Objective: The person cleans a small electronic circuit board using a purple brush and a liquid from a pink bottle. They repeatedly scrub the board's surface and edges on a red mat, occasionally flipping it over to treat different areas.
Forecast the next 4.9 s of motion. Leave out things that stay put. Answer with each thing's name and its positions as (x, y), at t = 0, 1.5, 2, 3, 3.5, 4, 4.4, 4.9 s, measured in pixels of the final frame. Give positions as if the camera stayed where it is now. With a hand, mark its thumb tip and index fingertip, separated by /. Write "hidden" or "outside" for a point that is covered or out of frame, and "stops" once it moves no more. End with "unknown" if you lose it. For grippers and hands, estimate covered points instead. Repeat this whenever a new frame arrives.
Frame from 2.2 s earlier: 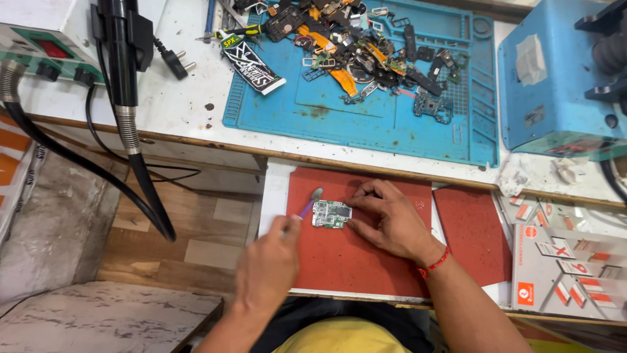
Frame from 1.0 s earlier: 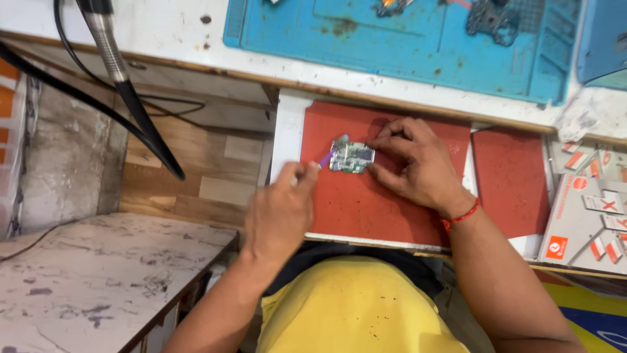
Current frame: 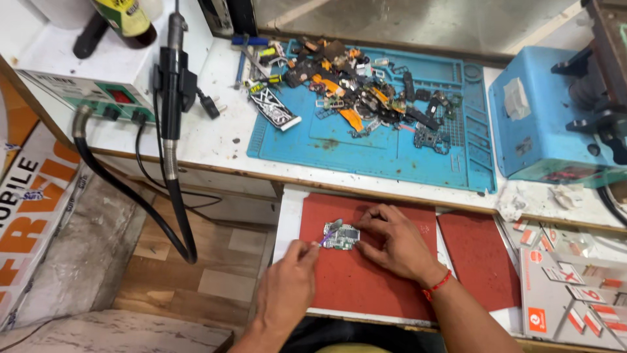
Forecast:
purple toothbrush: (324, 238) (328, 251) (333, 256) (330, 250) (331, 252) (330, 255) (383, 223) (341, 255)
left hand: (313, 265)/(319, 251) (311, 268)/(322, 250) (307, 274)/(315, 255) (305, 269)/(313, 249) (310, 266)/(315, 252) (322, 272)/(328, 260) (333, 253)/(324, 234) (336, 259)/(323, 229)
right hand: (360, 244)/(356, 225) (361, 246)/(355, 224) (361, 246)/(357, 225) (359, 243)/(357, 225) (361, 243)/(357, 223) (353, 261)/(350, 243) (389, 247)/(390, 228) (378, 285)/(349, 245)

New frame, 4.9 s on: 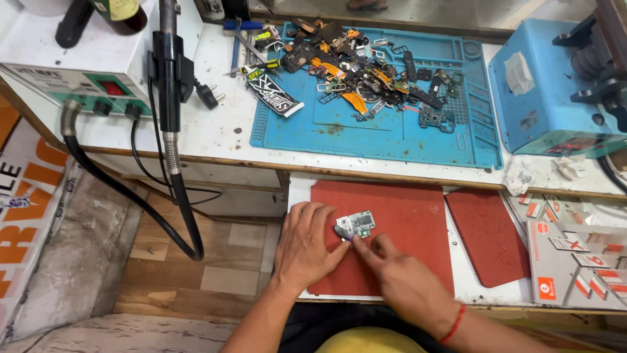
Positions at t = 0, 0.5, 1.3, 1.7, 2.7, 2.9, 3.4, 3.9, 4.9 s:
purple toothbrush: (351, 238) (358, 233) (354, 230) (362, 216) (349, 236) (357, 229) (349, 222) (369, 215) (367, 224)
right hand: (390, 265)/(358, 228) (392, 256)/(364, 226) (394, 256)/(366, 226) (391, 253)/(364, 226) (391, 252)/(357, 223) (391, 253)/(360, 224) (389, 255)/(361, 223) (401, 249)/(373, 216) (394, 253)/(365, 221)

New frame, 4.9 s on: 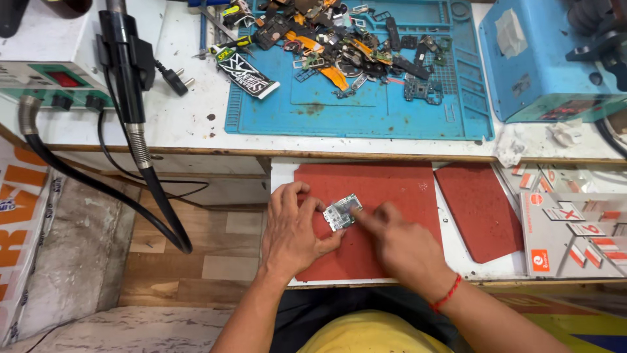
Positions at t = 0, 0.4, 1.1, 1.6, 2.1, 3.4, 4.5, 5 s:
purple toothbrush: (354, 212) (359, 221) (353, 217) (359, 205) (346, 219) (352, 208) (352, 200) (332, 214)
right hand: (383, 239)/(352, 209) (394, 244)/(365, 212) (385, 242)/(357, 207) (391, 245)/(362, 208) (386, 246)/(353, 209) (386, 237)/(357, 206) (385, 232)/(358, 206) (375, 245)/(340, 217)

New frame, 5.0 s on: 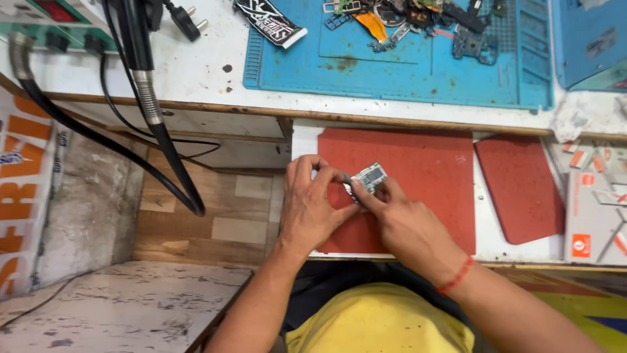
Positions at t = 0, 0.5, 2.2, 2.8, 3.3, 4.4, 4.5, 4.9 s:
purple toothbrush: (351, 181) (371, 179) hidden (383, 178) (386, 164) (390, 168) (385, 174) (388, 161)
small circuit board: (366, 181) (364, 180) (360, 168) (354, 173) (374, 176) (376, 170) (374, 172) (377, 176)
left hand: (359, 205)/(338, 179) (360, 206)/(341, 178) (328, 158)/(324, 158) (329, 176)/(327, 172) (368, 199)/(348, 173) (368, 198)/(351, 170) stops
right hand: (395, 217)/(359, 184) (409, 207)/(378, 174) unknown

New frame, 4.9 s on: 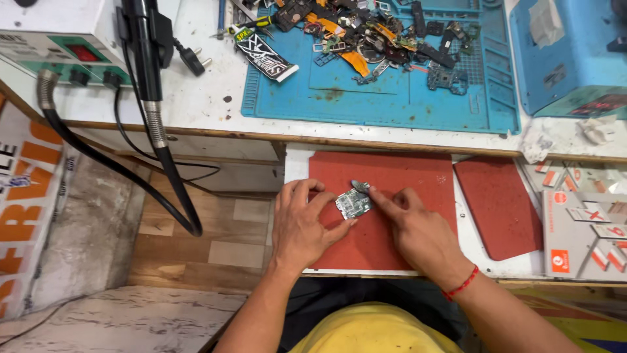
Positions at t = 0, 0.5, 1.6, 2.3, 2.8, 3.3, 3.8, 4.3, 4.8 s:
purple toothbrush: (365, 189) (354, 208) (369, 199) (369, 188) (365, 201) (369, 187) (367, 198) (366, 202) (358, 206)
right hand: (398, 228)/(367, 195) (392, 240)/(357, 204) (402, 232)/(375, 196) (399, 224)/(372, 193) (399, 226)/(373, 195) (397, 226)/(374, 191) stops

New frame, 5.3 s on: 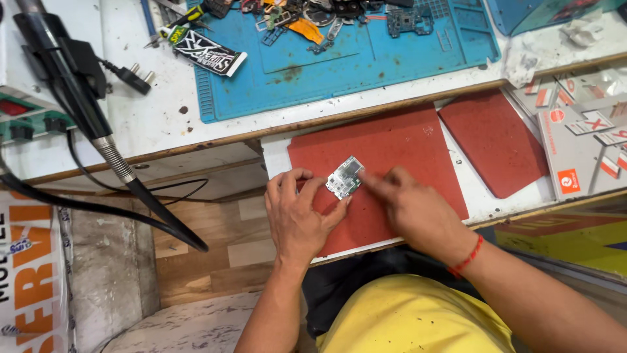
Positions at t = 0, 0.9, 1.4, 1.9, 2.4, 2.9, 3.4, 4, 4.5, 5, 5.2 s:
purple toothbrush: (358, 175) (353, 178) (346, 182) (355, 180) (355, 157) (354, 158) (363, 173) (354, 158) (343, 166) (360, 173) (341, 168)
right hand: (389, 204)/(360, 173) (391, 195)/(360, 168) (392, 192)/(354, 171) (397, 195)/(361, 171) (397, 187)/(360, 160) (397, 188)/(359, 162) (405, 196)/(369, 167) (401, 176)/(358, 163) (387, 172)/(346, 171) (393, 173)/(344, 172) (393, 171)/(342, 168)

